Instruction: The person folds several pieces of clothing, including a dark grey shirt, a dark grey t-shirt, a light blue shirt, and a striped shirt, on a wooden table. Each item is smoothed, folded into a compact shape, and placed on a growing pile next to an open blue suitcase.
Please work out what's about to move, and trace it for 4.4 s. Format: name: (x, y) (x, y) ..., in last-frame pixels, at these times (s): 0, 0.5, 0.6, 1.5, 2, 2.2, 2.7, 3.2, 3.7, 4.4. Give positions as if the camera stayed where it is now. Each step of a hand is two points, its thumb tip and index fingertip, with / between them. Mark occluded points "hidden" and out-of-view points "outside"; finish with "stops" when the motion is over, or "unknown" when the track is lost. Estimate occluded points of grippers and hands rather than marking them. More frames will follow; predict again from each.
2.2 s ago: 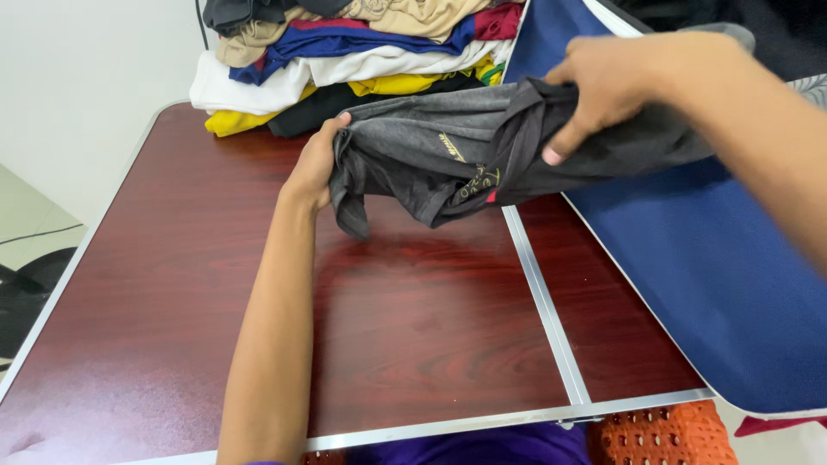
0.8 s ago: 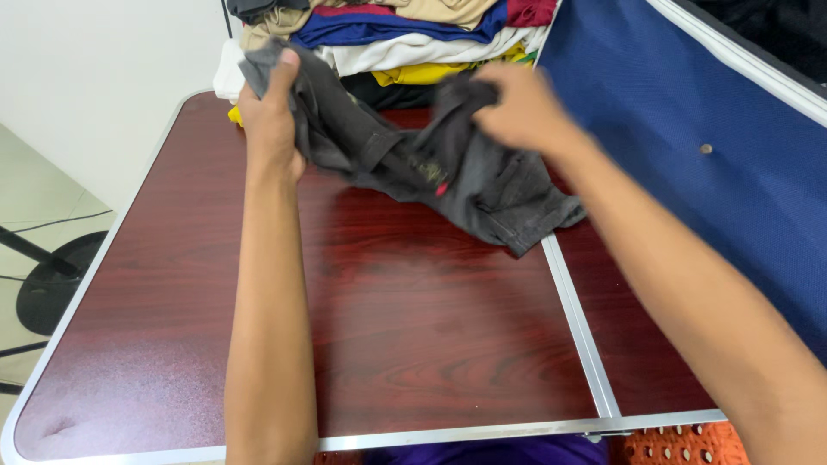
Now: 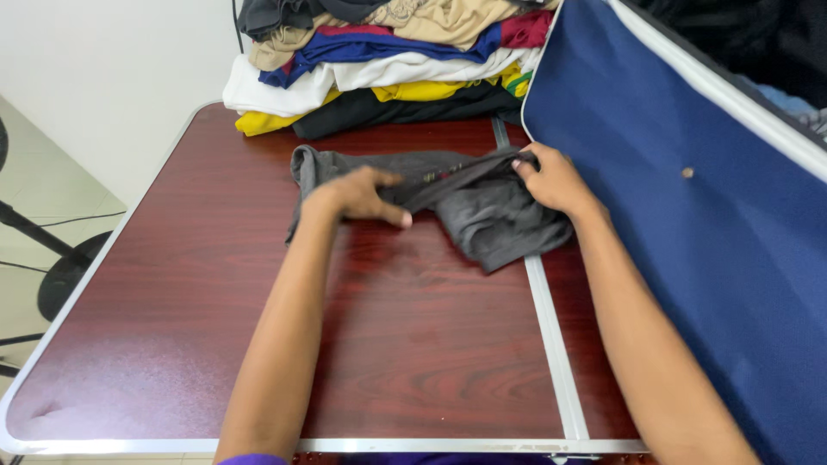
dark grey t-shirt: (446, 194) (448, 238) (452, 246) (463, 215) (469, 216) (469, 208) (468, 207) (464, 222) (466, 209) (468, 216)
left hand: (401, 213)/(395, 168) (396, 158)/(395, 174) (406, 171)/(404, 177) (379, 111)/(392, 112) (395, 87)/(407, 95) (405, 99)/(409, 113) (393, 129)/(399, 126) (397, 125)/(409, 154) (378, 110)/(390, 133) (392, 124)/(394, 115)
right hand: (514, 168)/(517, 159) (502, 201)/(494, 209) (505, 193)/(498, 200) (553, 158)/(546, 147) (535, 156)/(523, 138) (551, 118)/(556, 114) (562, 130)/(563, 103) (550, 151)/(545, 149) (575, 112)/(563, 113) (570, 126)/(569, 101)

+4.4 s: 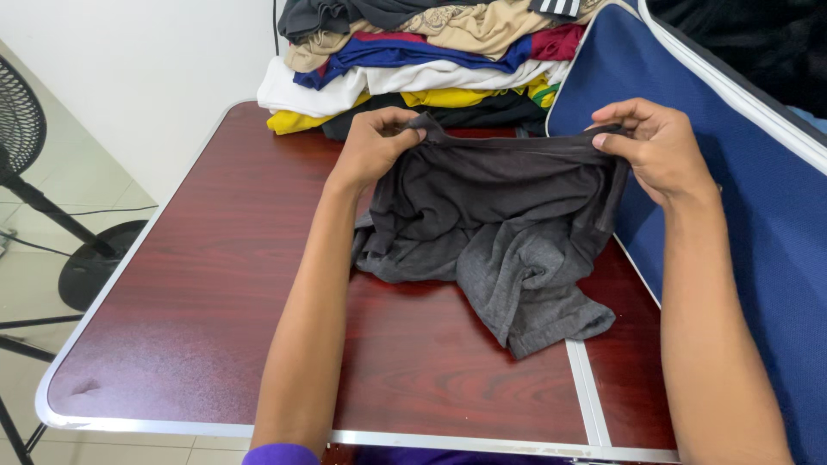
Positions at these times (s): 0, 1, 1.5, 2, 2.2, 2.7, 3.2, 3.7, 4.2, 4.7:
dark grey t-shirt: (488, 226) (496, 239) (512, 227) (544, 203) (540, 205) (522, 221) (508, 196) (477, 174) (452, 180) (437, 219)
left hand: (420, 132)/(423, 124) (508, 145)/(505, 129) (489, 176)/(475, 155) (513, 193)/(500, 153) (484, 226)/(472, 224) (514, 251)/(495, 219) (504, 200)/(482, 149) (397, 150)/(390, 115) (325, 137)/(328, 115) (411, 188)/(396, 191)
right hand: (597, 142)/(597, 118) (524, 167)/(529, 172) (547, 168)/(543, 147) (583, 137)/(575, 131) (600, 135)/(589, 127) (538, 213)/(537, 192) (533, 178)/(524, 162) (573, 163)/(586, 134) (582, 158)/(591, 137) (528, 186)/(530, 162)

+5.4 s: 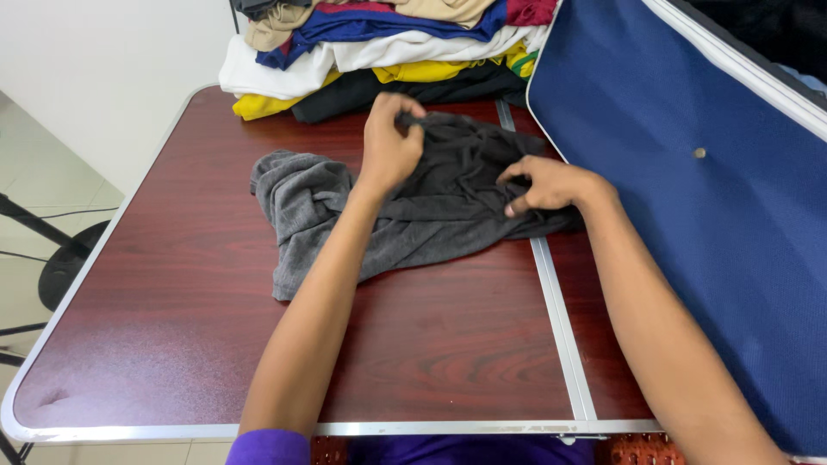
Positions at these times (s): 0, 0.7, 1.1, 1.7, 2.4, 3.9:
dark grey t-shirt: (413, 207) (396, 214) (378, 207) (371, 208) (360, 196) (392, 200)
left hand: (416, 130)/(418, 118) (525, 238)/(519, 215) (473, 192)/(474, 183) (489, 201)/(475, 148) (454, 133)/(458, 124) (431, 104)/(427, 103)
right hand: (509, 214)/(499, 181) (518, 180)/(520, 162) (499, 192)/(515, 161) (522, 153)/(521, 166) (515, 159)/(523, 170) (490, 201)/(485, 149)

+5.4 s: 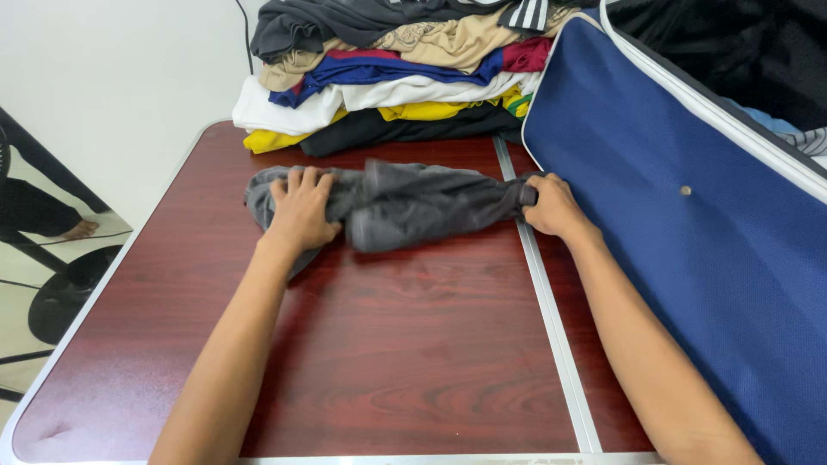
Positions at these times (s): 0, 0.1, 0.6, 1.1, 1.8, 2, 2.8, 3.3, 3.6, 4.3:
dark grey t-shirt: (394, 207) (397, 216) (421, 210) (414, 206) (412, 198) (410, 194) (411, 189) (405, 174) (404, 166) (403, 155)
left hand: (330, 226)/(333, 177) (325, 216)/(327, 173) (351, 205)/(344, 180) (328, 180)/(321, 145) (410, 177)/(418, 168) (413, 152)/(409, 146) (343, 217)/(338, 162) (327, 186)/(326, 172) (328, 179)/(316, 158) (313, 158)/(306, 143)
right hand: (528, 209)/(525, 185) (526, 219)/(520, 184) (507, 216)/(507, 183) (526, 209)/(525, 178) (543, 210)/(530, 182) (539, 211)/(527, 183) (465, 212)/(466, 185) (459, 193)/(465, 171) (461, 174)/(472, 167) (466, 165)/(476, 141)

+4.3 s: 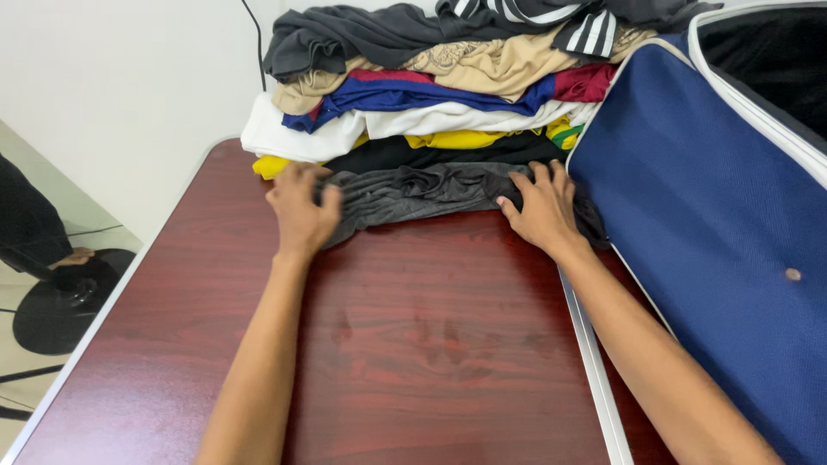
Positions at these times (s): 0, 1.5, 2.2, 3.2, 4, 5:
dark grey t-shirt: (433, 191) (421, 195) (421, 192) (422, 190) (412, 202) (412, 202)
left hand: (331, 193)/(324, 175) (343, 209)/(339, 185) (334, 212)/(330, 191) (352, 208)/(334, 201) (511, 235)/(501, 235) outside
right hand: (503, 203)/(515, 176) (529, 211)/(535, 183) (541, 203)/(534, 184) (543, 203)/(533, 186) (550, 216)/(549, 218) outside

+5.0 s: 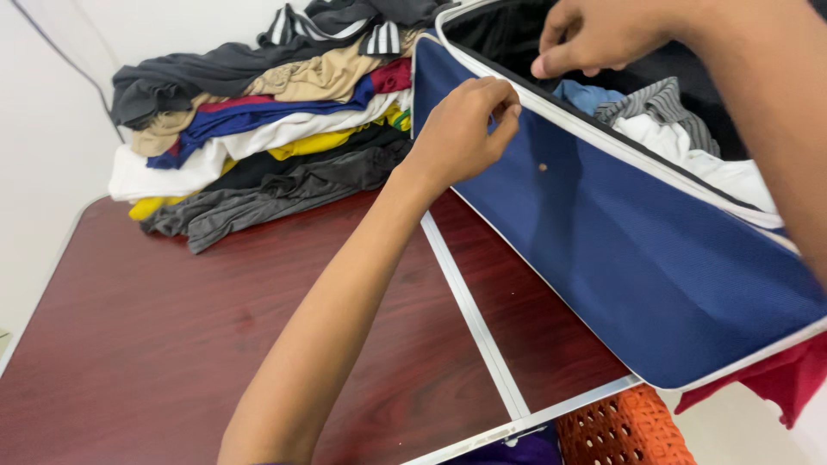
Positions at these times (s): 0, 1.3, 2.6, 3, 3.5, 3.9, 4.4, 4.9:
light blue shirt: (588, 96) (588, 96) (583, 137) (585, 138) (652, 85) (633, 84) (623, 98) (589, 59)
left hand: (517, 110)/(508, 111) (601, 91)/(602, 88) (577, 151)/(580, 147) (631, 29)/(623, 32) (648, 64)/(644, 29) outside (618, 38)/(609, 43) (528, 16)/(517, 24)
right hand: (539, 71)/(557, 57) (658, 67)/(655, 64) (637, 102)/(633, 104) (625, 105)/(665, 23) outside/(735, 5) (674, 48)/outside (693, 59)/(673, 44) outside

